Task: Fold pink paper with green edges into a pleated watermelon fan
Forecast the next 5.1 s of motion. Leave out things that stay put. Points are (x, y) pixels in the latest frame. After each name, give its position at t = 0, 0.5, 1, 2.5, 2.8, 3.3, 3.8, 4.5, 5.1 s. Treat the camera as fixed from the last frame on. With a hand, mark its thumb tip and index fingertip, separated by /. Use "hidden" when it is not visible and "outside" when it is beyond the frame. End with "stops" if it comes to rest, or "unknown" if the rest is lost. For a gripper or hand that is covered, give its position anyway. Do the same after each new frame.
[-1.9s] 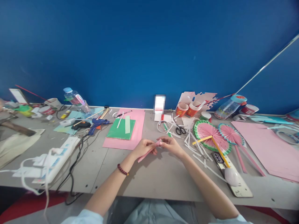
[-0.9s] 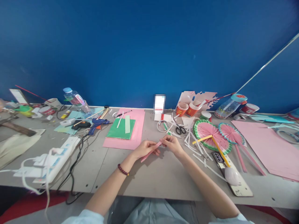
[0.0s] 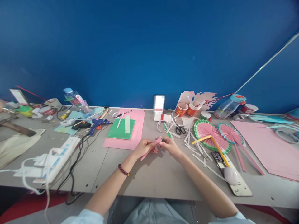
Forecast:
pleated pink paper with green edges: (151, 149) (156, 146) (156, 146) (161, 141) stops
left hand: (158, 142)/(160, 146) (158, 145)/(161, 146) (158, 144)/(161, 148) (160, 145)/(162, 147) (159, 145)/(161, 146) (158, 149)/(159, 151) (159, 146)/(162, 147) stops
right hand: (160, 142)/(156, 141) (163, 135)/(161, 141) (163, 136)/(161, 141) (161, 138)/(161, 142) (162, 136)/(163, 140) (160, 139)/(161, 143) (160, 141)/(158, 138) (159, 140)/(158, 141) (160, 141)/(160, 142)

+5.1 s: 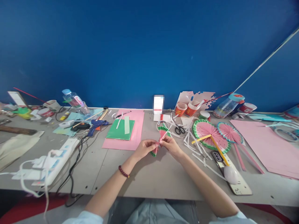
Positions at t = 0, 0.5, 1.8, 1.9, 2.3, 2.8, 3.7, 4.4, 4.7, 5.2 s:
pleated pink paper with green edges: (159, 142) (160, 141) (160, 140) (161, 139) (163, 138) (163, 136) (160, 135) (157, 133) (143, 122) (140, 115)
left hand: (158, 145)/(159, 145) (159, 144)/(159, 149) (159, 148)/(158, 137) (157, 146)/(156, 137) (158, 147)/(156, 137) (156, 143)/(155, 137) (152, 140)/(152, 136) (146, 137)/(150, 133) (137, 126)/(139, 124) (132, 115)/(135, 113)
right hand: (159, 141)/(160, 142) (163, 139)/(160, 136) (171, 132)/(169, 134) (173, 131)/(172, 133) (175, 130)/(174, 131) (175, 129)/(174, 131) (174, 129)/(172, 129) (171, 133)/(169, 125) (169, 134)/(168, 127) (168, 134)/(167, 128)

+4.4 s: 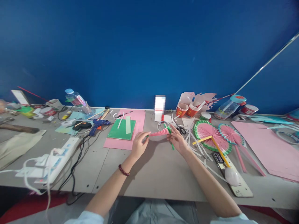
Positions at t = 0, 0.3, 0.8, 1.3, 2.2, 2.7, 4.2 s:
pleated pink paper with green edges: (158, 133) (144, 123) (141, 116) stops
left hand: (148, 137)/(151, 133) (138, 126)/(140, 124) (133, 115)/(136, 113) (133, 116)/(134, 118) (132, 135)/(131, 132) stops
right hand: (172, 134)/(170, 126) (170, 135)/(169, 127) (169, 134)/(168, 128) (169, 135)/(167, 130) (154, 148)/(148, 146) (139, 135)/(132, 133) (133, 131)/(132, 131)

